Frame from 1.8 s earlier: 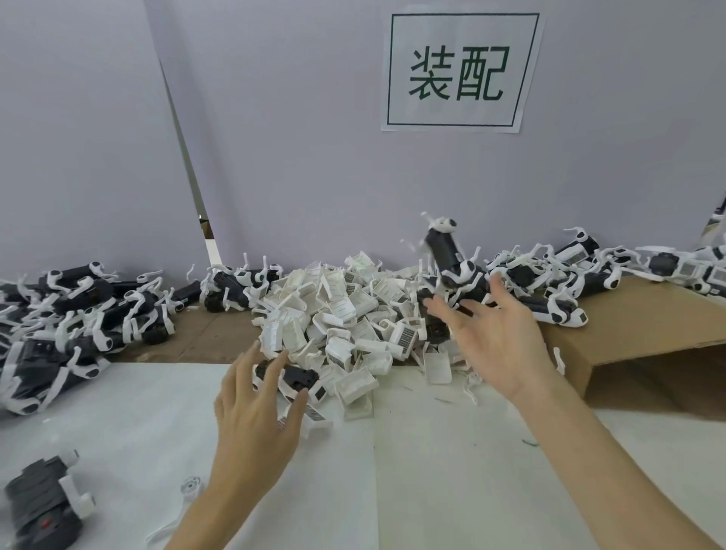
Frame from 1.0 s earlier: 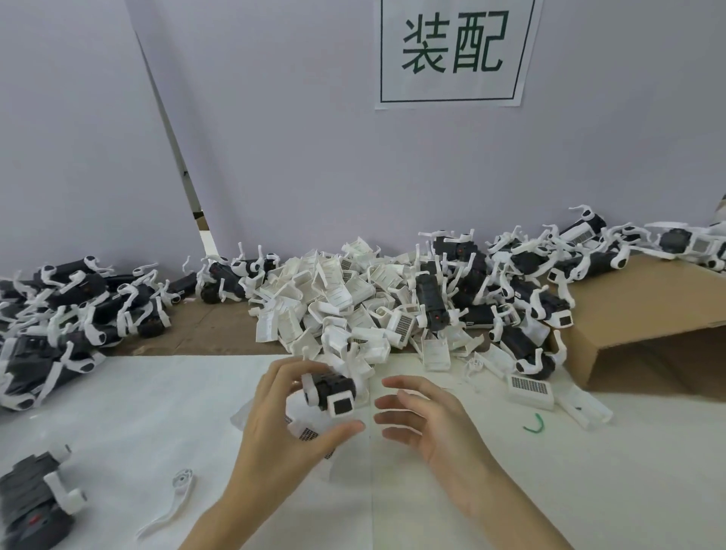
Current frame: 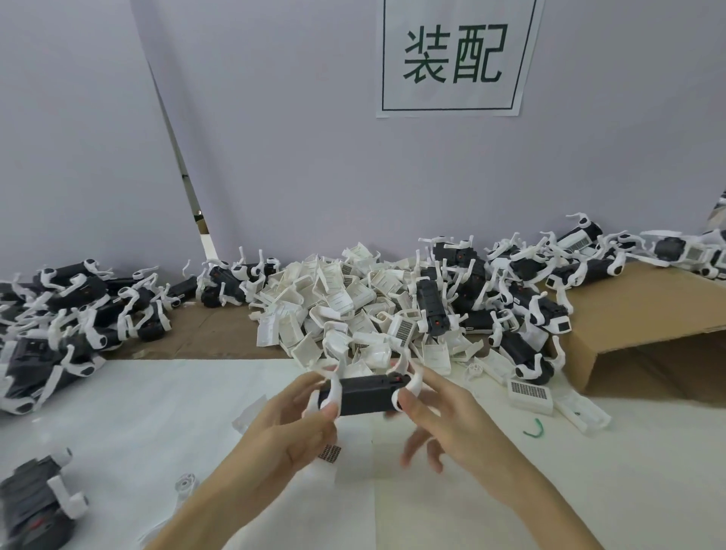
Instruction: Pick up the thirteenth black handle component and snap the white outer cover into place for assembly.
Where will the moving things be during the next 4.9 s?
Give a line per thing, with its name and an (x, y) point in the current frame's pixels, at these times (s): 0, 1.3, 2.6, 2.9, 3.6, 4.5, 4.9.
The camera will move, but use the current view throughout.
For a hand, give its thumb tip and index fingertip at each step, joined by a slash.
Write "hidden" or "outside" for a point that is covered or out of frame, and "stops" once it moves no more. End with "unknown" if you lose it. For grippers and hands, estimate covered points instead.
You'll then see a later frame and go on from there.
black handle component with white legs: (365, 394) (372, 409) (362, 397) (349, 399) (298, 378) (329, 391) (358, 411)
white outer cover with grid: hidden hidden hidden hidden hidden (407, 375) (382, 382)
left hand: (344, 417)/(342, 376) (394, 435)/(367, 377) (350, 421)/(330, 353) (331, 388)/(315, 355) (277, 358)/(289, 380) (303, 365)/(319, 392) (339, 396)/(344, 399)
right hand: (395, 384)/(387, 361) (368, 425)/(357, 390) (375, 429)/(385, 360) (368, 412)/(367, 384) (376, 397)/(350, 365) (409, 381)/(404, 372) (394, 388)/(378, 373)

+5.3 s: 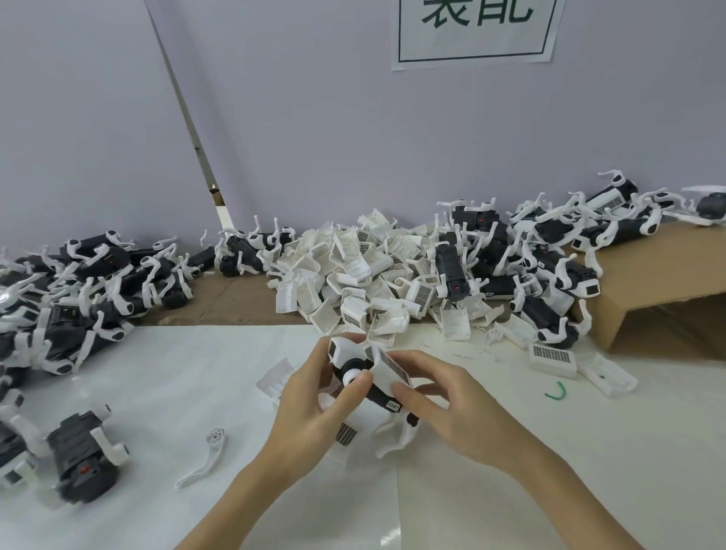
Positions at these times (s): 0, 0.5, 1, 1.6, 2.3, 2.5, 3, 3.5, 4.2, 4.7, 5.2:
black handle component with white legs: (372, 383) (387, 369) (371, 375) (374, 387) (366, 373) (372, 372) (377, 374) (400, 380) (389, 382) (389, 382) (373, 374)
white outer cover with grid: (387, 369) (397, 368) (388, 380) (389, 390) (381, 379) (384, 379) (387, 383) (405, 366) (389, 373) (392, 373) (386, 377)
left hand: (367, 371)/(366, 344) (364, 360)/(366, 342) (372, 371)/(354, 337) (380, 374)/(355, 342) (371, 369)/(351, 333) (367, 378)/(351, 342) (370, 379)/(359, 344) (399, 409)/(387, 342) (385, 388)/(379, 360) (396, 390)/(384, 352) (378, 362)/(365, 333)
right hand: (392, 382)/(376, 358) (384, 393)/(388, 360) (381, 399)/(383, 347) (377, 411)/(381, 362) (382, 391)/(381, 341) (391, 388)/(388, 354) (394, 396)/(395, 367) (419, 351)/(402, 366) (385, 397)/(397, 368) (389, 397)/(382, 353) (374, 407)/(379, 346)

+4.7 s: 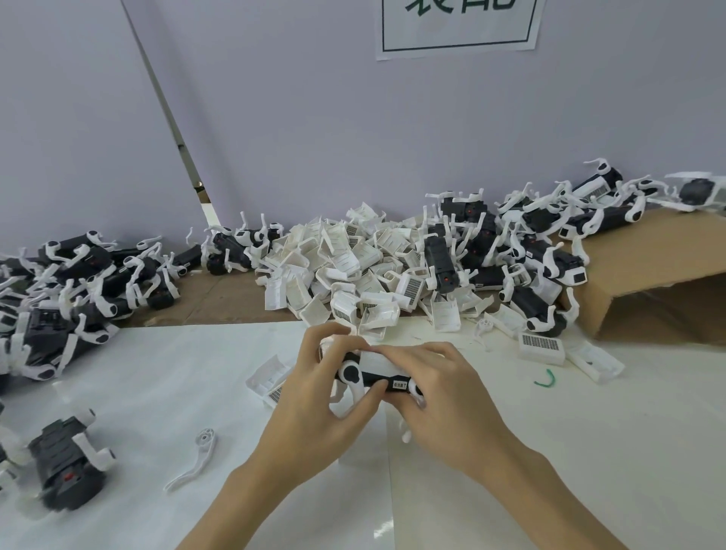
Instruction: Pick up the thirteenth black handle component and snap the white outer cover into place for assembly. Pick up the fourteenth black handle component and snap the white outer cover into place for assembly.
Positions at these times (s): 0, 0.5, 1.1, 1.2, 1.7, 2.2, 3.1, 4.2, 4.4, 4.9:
black handle component with white legs: (379, 375) (363, 368) (357, 367) (360, 367) (362, 372) (364, 355) (601, 170) hidden hidden hidden
white outer cover with grid: (382, 366) (375, 371) (362, 363) (368, 363) (377, 363) (373, 346) hidden hidden hidden hidden
black handle component with white legs: hidden hidden hidden hidden hidden hidden hidden (241, 260) (238, 285) (365, 342)
left hand: (386, 383)/(373, 346) (368, 355)/(354, 327) (350, 343)/(351, 339) (352, 337)/(351, 342) (407, 400)/(352, 353) (309, 320)/(348, 338) (304, 309)/(317, 325) (245, 283)/(240, 274) (252, 295)/(233, 290) (347, 359)/(351, 347)
right hand: (380, 390)/(372, 347) (365, 401)/(368, 340) (363, 395)/(361, 338) (371, 390)/(366, 339) (388, 396)/(368, 352) (379, 372)/(376, 338) (407, 324)/(383, 338) (416, 315)/(387, 332) (416, 317)/(385, 332) (397, 321)/(382, 323)

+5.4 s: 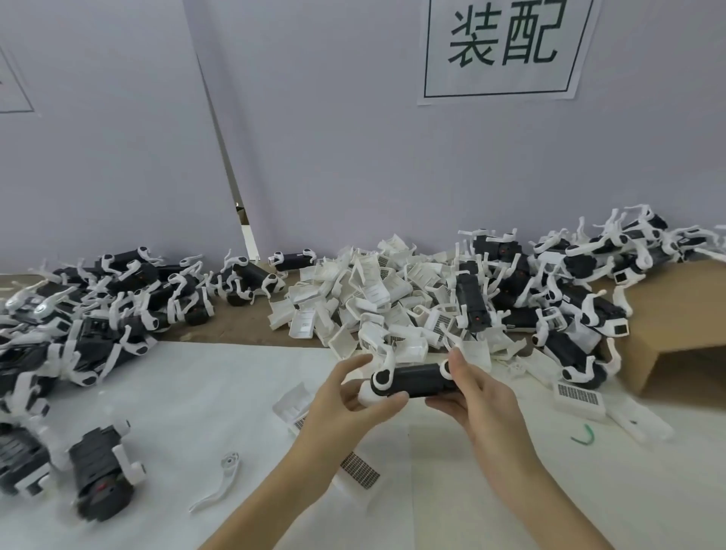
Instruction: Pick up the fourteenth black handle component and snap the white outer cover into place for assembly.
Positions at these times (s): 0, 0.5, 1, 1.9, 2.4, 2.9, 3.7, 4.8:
black handle component with white legs: (408, 381) (413, 383) (397, 373) (400, 383) (412, 379) (406, 386) (389, 378) (315, 345)
left hand: (409, 399)/(378, 356) (384, 371)/(372, 349) (359, 406)/(377, 353) (415, 404)/(387, 356) (376, 366)/(391, 351) (399, 414)/(392, 345) (384, 385)/(362, 338) (299, 333)/(295, 350)
right hand: (454, 352)/(427, 368) (447, 363)/(430, 366) (445, 419)/(432, 353) (402, 413)/(397, 361) (416, 400)/(421, 353) (425, 409)/(433, 344) (419, 388)/(415, 351) (338, 496)/(345, 428)

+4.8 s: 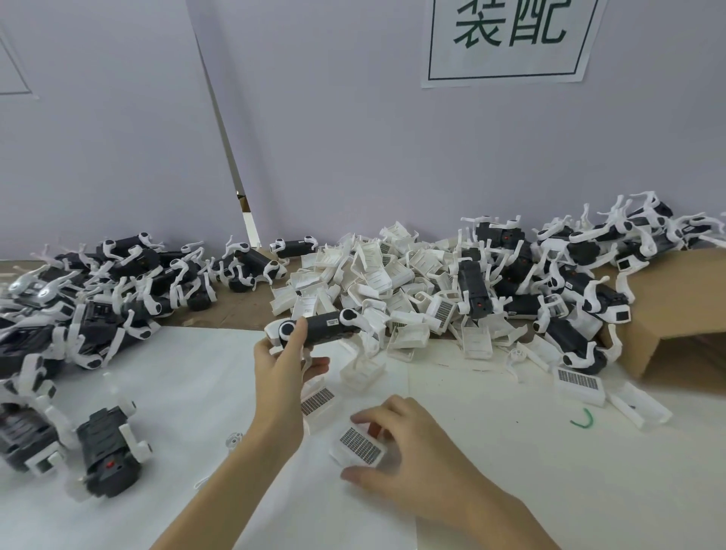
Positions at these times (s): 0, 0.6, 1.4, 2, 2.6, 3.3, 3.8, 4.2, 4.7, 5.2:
black handle component with white legs: (318, 329) (326, 332) (401, 384) (401, 373) (397, 374) (393, 378) (396, 378) (400, 376) (405, 376) (392, 361)
white outer cover with grid: (360, 447) (447, 359) (411, 370) (405, 361) (407, 376) (403, 383) (407, 379) (409, 370) (414, 364) (392, 345)
left hand: (302, 317)/(298, 334) (311, 320)/(306, 335) (396, 368)/(385, 343) (402, 382)/(400, 345) (392, 355)/(388, 343) (386, 362)/(385, 349) (390, 359)/(384, 352) (409, 371)/(387, 357) (373, 335)/(387, 354) (351, 328)/(367, 345)
right hand: (340, 474)/(347, 410) (424, 370)/(428, 341) (393, 403)/(400, 341) (404, 390)/(419, 360) (416, 401)/(407, 351) (396, 392)/(396, 357) (392, 400)/(405, 360) (399, 396)/(399, 352) (402, 394)/(401, 352) (417, 356)/(411, 385)

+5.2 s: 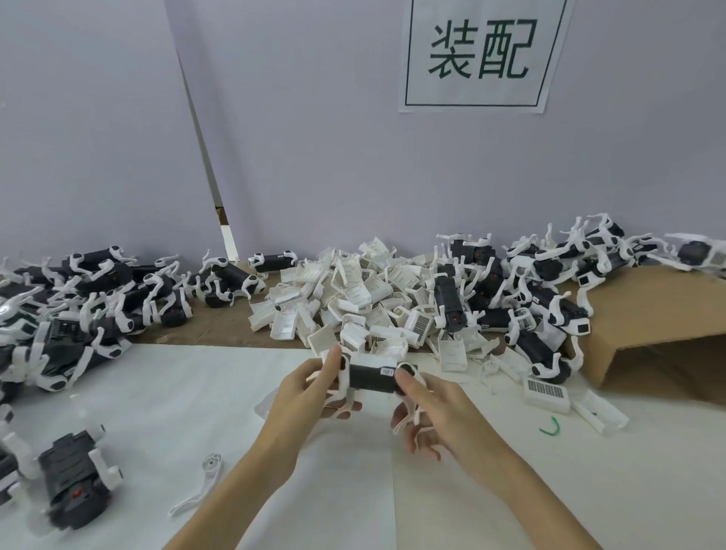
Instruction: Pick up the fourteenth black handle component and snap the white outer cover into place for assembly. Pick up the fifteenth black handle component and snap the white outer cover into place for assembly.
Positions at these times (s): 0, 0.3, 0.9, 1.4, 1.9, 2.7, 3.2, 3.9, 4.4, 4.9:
black handle component with white legs: (372, 375) (490, 209) hidden hidden hidden hidden hidden hidden hidden hidden
black handle component with white legs: (74, 479) (74, 479) (43, 486) (217, 384) (304, 378) (370, 381) (376, 365) (370, 380) (385, 386) (372, 381)
left hand: (332, 344)/(348, 360) (308, 336)/(334, 355) (153, 400)/(114, 399) (284, 387)/(299, 374) (346, 402)/(321, 368) (357, 367)/(349, 369) (353, 384)/(353, 344) (359, 363)/(360, 362) (400, 397)/(391, 356) (371, 409)/(354, 339)
right hand: (396, 369)/(391, 399) (500, 236)/(453, 278) (397, 360)/(368, 364) (401, 362)/(376, 363) (406, 376)/(387, 373) (399, 371)/(381, 369) (400, 383)/(403, 339) (404, 378)/(411, 340) (393, 408)/(376, 363) (381, 410)/(391, 356)

